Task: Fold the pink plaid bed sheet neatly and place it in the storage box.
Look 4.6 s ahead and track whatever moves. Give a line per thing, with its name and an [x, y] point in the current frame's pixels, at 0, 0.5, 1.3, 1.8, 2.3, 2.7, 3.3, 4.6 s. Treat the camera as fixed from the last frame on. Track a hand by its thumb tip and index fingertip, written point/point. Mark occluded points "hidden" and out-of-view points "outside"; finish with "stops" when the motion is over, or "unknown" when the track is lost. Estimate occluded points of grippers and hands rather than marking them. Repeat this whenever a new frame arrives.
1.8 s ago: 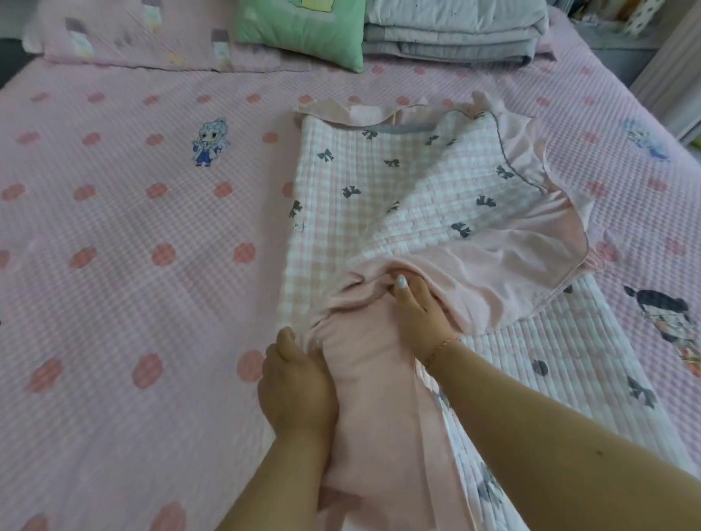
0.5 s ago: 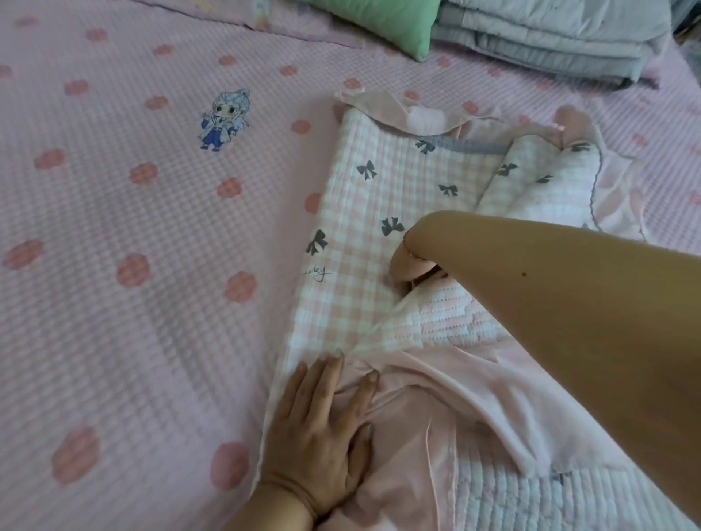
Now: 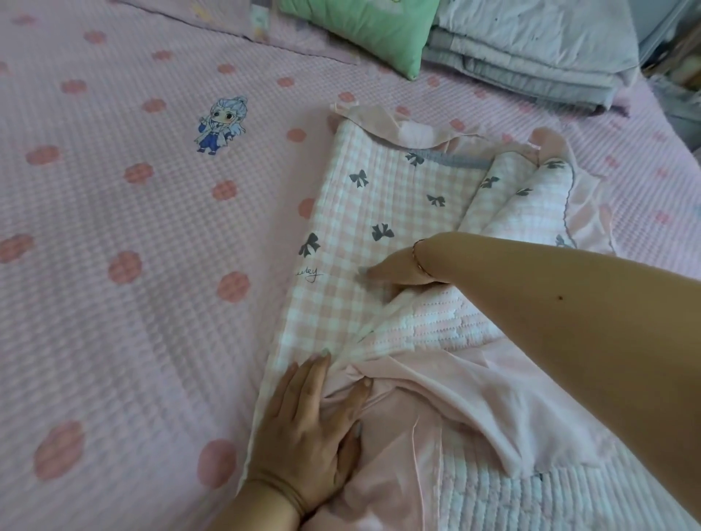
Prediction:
pink plaid bed sheet: [449, 356] [450, 350] [459, 377] [453, 395] [463, 342] [464, 293] [472, 279] [470, 278]
left hand: [357, 414]/[362, 374] [354, 409]/[359, 370] [337, 364]/[316, 320] [339, 266]/[320, 276] [359, 216]/[346, 251] [356, 218]/[359, 243] [425, 212]/[424, 230] [366, 145]/[356, 150]

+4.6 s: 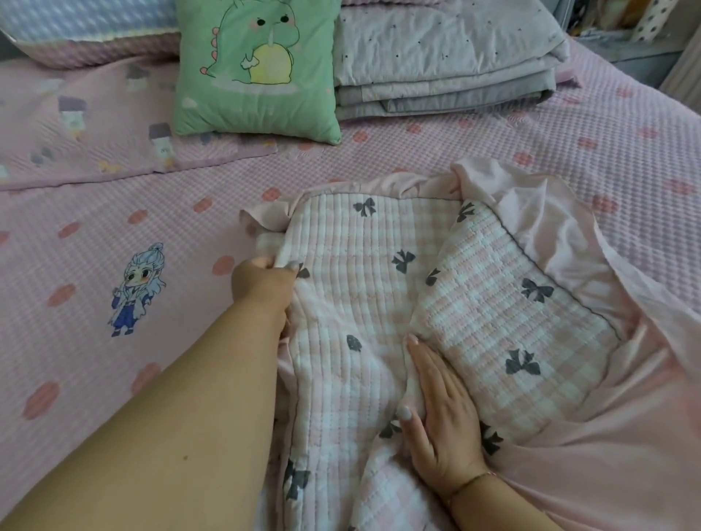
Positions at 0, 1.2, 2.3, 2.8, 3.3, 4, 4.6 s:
pink plaid bed sheet: [482, 394] [478, 433] [466, 439] [484, 465] [456, 457] [436, 369] [428, 373]
left hand: [296, 258]/[289, 265] [292, 406]/[296, 430] [260, 436]/[244, 386] [259, 433]/[244, 386] [260, 437]/[240, 399] [249, 437]/[248, 405] [248, 434]/[244, 403]
right hand: [398, 389]/[405, 337] [386, 387]/[388, 345] [375, 387]/[386, 351] [494, 326]/[552, 318] [474, 352]/[495, 353] [303, 282]/[305, 267] [307, 250]/[288, 253]

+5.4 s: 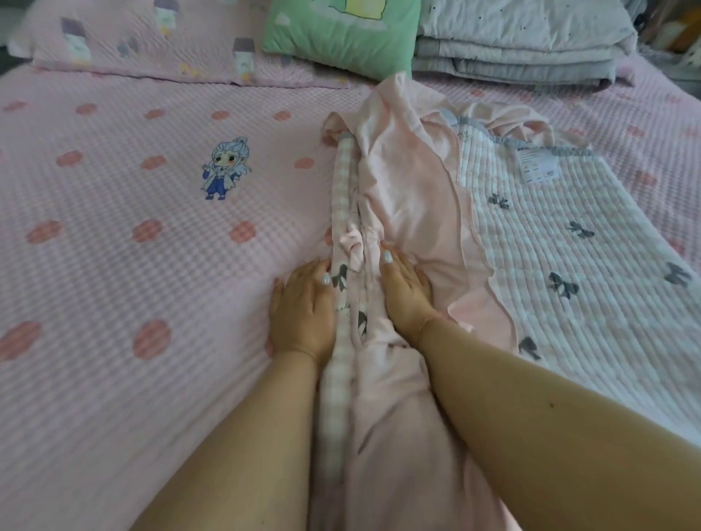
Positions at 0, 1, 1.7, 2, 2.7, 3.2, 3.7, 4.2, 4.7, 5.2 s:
pink plaid bed sheet: [493, 328] outside outside outside hidden hidden hidden hidden hidden hidden
left hand: [322, 276]/[335, 263] outside unknown
right hand: [383, 253]/[377, 240] outside unknown

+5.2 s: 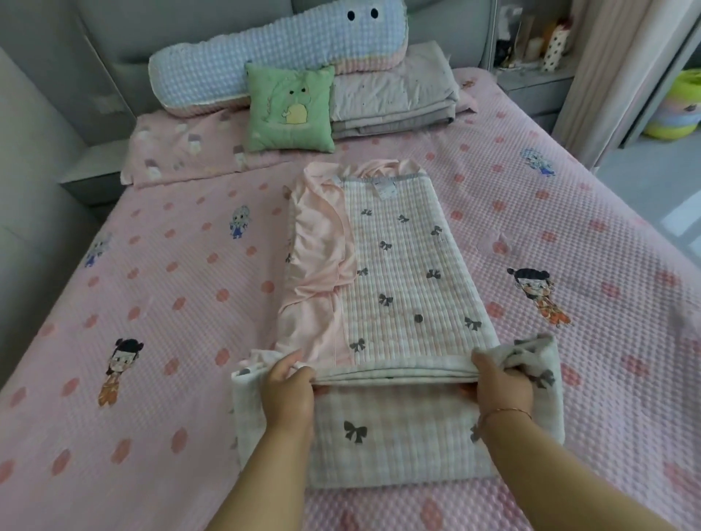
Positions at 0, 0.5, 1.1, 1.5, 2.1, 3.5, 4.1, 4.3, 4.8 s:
pink plaid bed sheet: [383, 328] [375, 276] [370, 275] [372, 278] [371, 283] [413, 349] [385, 269] [379, 242] [377, 250]
left hand: [311, 374]/[310, 349] [314, 219]/[309, 201] [331, 324]/[312, 306] [332, 316]/[313, 301] [341, 362]/[320, 382] [359, 405]/[344, 415] [324, 220]/[313, 239] [329, 197]/[323, 191] [354, 246]/[345, 226]
right hand: [475, 352]/[474, 365] [432, 203]/[430, 213] [391, 299]/[400, 291] [399, 316]/[410, 295] [429, 357]/[443, 375] [507, 408]/[522, 424] [456, 203]/[458, 219] [433, 192]/[432, 199] [403, 258]/[402, 243]

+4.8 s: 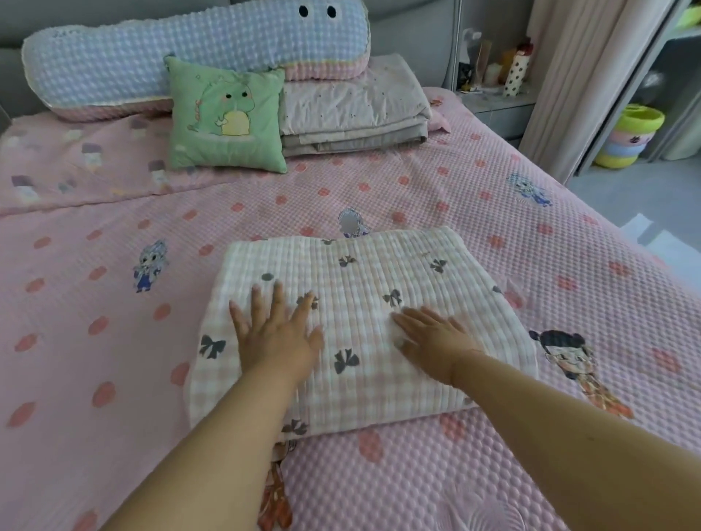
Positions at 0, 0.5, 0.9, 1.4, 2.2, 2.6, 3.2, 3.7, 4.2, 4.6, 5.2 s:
pink plaid bed sheet: [356, 323] [349, 334] [355, 336] [361, 377] outside hidden hidden hidden hidden hidden hidden
left hand: [320, 320]/[304, 285] [290, 347]/[251, 331] [273, 337]/[208, 352] [282, 393]/[263, 415] unknown
right hand: [398, 336]/[392, 308] [423, 314]/[428, 285] [438, 309]/[480, 309] [448, 374]/[494, 369] outside unknown

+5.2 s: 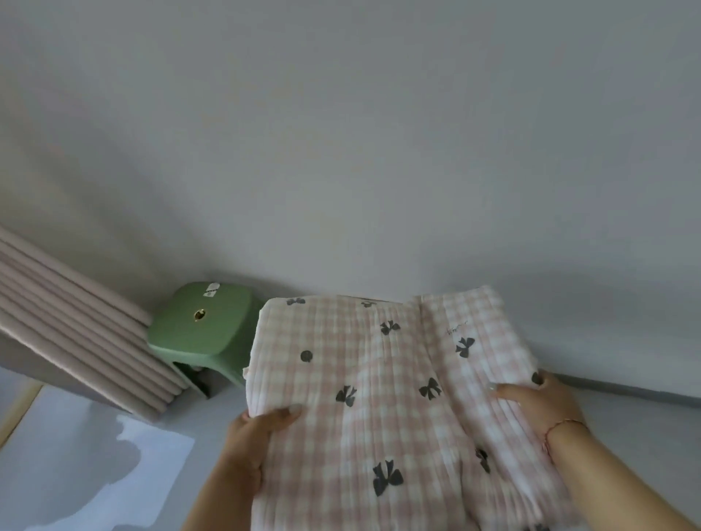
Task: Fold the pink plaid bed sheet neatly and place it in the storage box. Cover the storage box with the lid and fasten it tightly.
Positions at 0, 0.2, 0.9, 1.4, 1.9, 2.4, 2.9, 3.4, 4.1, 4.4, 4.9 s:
pink plaid bed sheet: [394, 411] [363, 403] [387, 403] [394, 402] [392, 402] [389, 398] [389, 398] [384, 403] [393, 407] stops
left hand: [306, 418]/[292, 411] [298, 396]/[290, 388] [343, 388]/[332, 386] [352, 391]/[342, 387] [364, 360]/[352, 342] [367, 373]/[363, 351] [369, 371]/[363, 351] [380, 418]/[376, 387] [384, 444]/[378, 407] [389, 356]/[388, 359] [384, 309]/[387, 305]
right hand: [487, 389]/[507, 381] [464, 407]/[483, 399] [452, 404]/[469, 403] [450, 402]/[465, 406] [431, 376]/[453, 360] [421, 380]/[432, 362] [423, 381]/[436, 364] [398, 424]/[410, 389] [395, 430]/[409, 411] [424, 329]/[417, 335] [432, 314]/[427, 311]

